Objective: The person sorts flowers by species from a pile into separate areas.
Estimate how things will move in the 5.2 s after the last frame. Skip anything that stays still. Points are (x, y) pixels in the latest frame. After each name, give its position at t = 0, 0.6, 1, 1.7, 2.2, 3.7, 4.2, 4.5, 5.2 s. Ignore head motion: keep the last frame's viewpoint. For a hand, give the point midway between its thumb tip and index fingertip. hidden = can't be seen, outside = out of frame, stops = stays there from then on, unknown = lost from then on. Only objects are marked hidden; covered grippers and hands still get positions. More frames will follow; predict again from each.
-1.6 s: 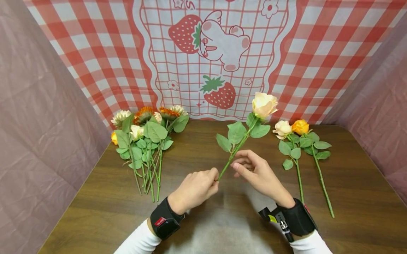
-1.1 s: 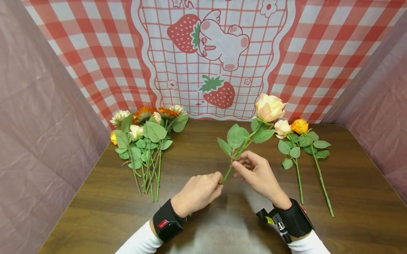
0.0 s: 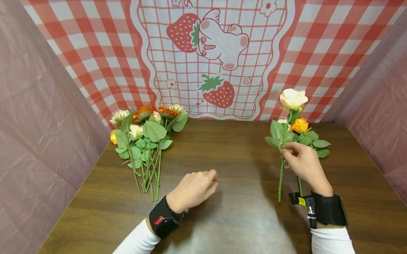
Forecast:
pale peach rose: (286, 136) (285, 150) (283, 151) stops
dark orange sunflower: (161, 137) (161, 137) (161, 137) (161, 137) (161, 137) (161, 132) (162, 128) (164, 126) (167, 119)
left hand: (220, 181) (217, 179) (216, 179) (199, 165) (175, 157) (161, 160) (163, 158) (165, 157) (167, 153)
right hand: (285, 148) (295, 164) (294, 168) (294, 165) (295, 163) (292, 161) (293, 161) (293, 160) (290, 158)

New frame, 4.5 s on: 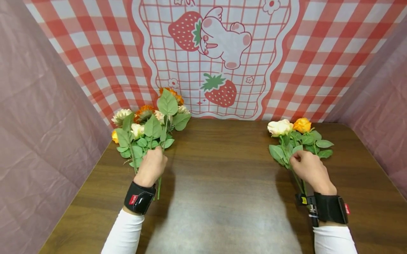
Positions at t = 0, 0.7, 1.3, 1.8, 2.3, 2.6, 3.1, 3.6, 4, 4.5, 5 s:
dark orange sunflower: (165, 126) (168, 118) (173, 114) (180, 113) (197, 114) (208, 118) (216, 122) (222, 125) (227, 128) (236, 133) (234, 138)
left hand: (166, 157) (169, 153) (174, 151) (179, 152) (192, 154) (200, 159) (205, 163) (209, 166) (211, 169) (217, 173) (222, 179)
right hand: (296, 160) (293, 158) (293, 159) (291, 157) (278, 157) (263, 159) (257, 160) (249, 164) (241, 165) (230, 164) (229, 166)

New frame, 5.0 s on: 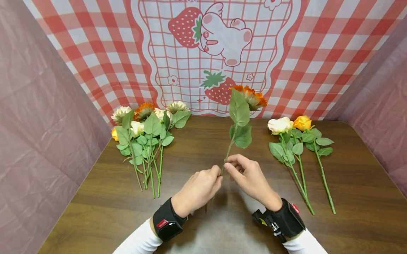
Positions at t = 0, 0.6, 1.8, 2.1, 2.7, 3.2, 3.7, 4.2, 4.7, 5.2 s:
dark orange sunflower: (234, 135) (230, 144) (223, 152) stops
cream sunflower: (168, 129) (168, 129) (168, 129) (168, 129) (168, 129) (168, 129) (166, 130) (168, 125) (182, 119) (202, 113)
left hand: (223, 177) (222, 176) (218, 172) (204, 163) (159, 157) (159, 158) (159, 155) (162, 153) (175, 152) (191, 155)
right hand: (229, 164) (227, 164) (226, 165) (227, 165) (234, 155) (232, 155) (232, 155) (231, 156) (228, 156) (222, 159)

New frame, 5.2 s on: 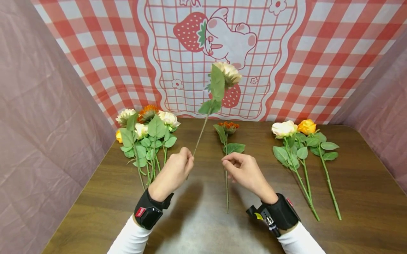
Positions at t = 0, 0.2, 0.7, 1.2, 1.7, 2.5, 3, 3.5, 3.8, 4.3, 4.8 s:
cream sunflower: (207, 116) (219, 121) (235, 130) (227, 133) (219, 142) (213, 148) (209, 151) stops
left hand: (195, 158) (204, 163) (219, 173) (217, 175) (216, 177) (215, 179) (214, 180) (216, 179) (217, 179) (211, 174) (169, 162)
right hand: (225, 162) (223, 161) (222, 161) (222, 165) (220, 168) (218, 173) (215, 177) (217, 179) (217, 179) (221, 178) (236, 161)

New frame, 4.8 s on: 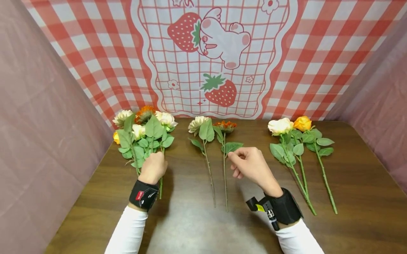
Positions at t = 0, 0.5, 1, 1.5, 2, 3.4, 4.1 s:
pale peach rose: (163, 145) (167, 144) (171, 132) (192, 120) (206, 125) (285, 104) (298, 129)
left hand: (167, 162) (168, 165) (174, 158) (198, 157) (214, 167) unknown
right hand: (232, 159) (234, 158) (231, 161) (218, 166) (214, 169) (275, 148) (297, 159)

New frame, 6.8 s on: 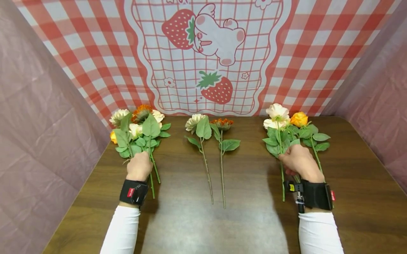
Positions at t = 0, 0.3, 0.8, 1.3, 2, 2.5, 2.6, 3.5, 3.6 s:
bright orange sunflower: (150, 137) (149, 136) (151, 130) (162, 122) (200, 118) (224, 125) (226, 126) (222, 134) (221, 138)
left hand: (151, 161) (151, 161) (155, 159) (161, 152) (189, 158) (209, 169) (211, 171) (217, 171) (217, 171)
right hand: (285, 161) (286, 161) (286, 160) (283, 157) (249, 153) (222, 158) (219, 159) (223, 157) (224, 155)

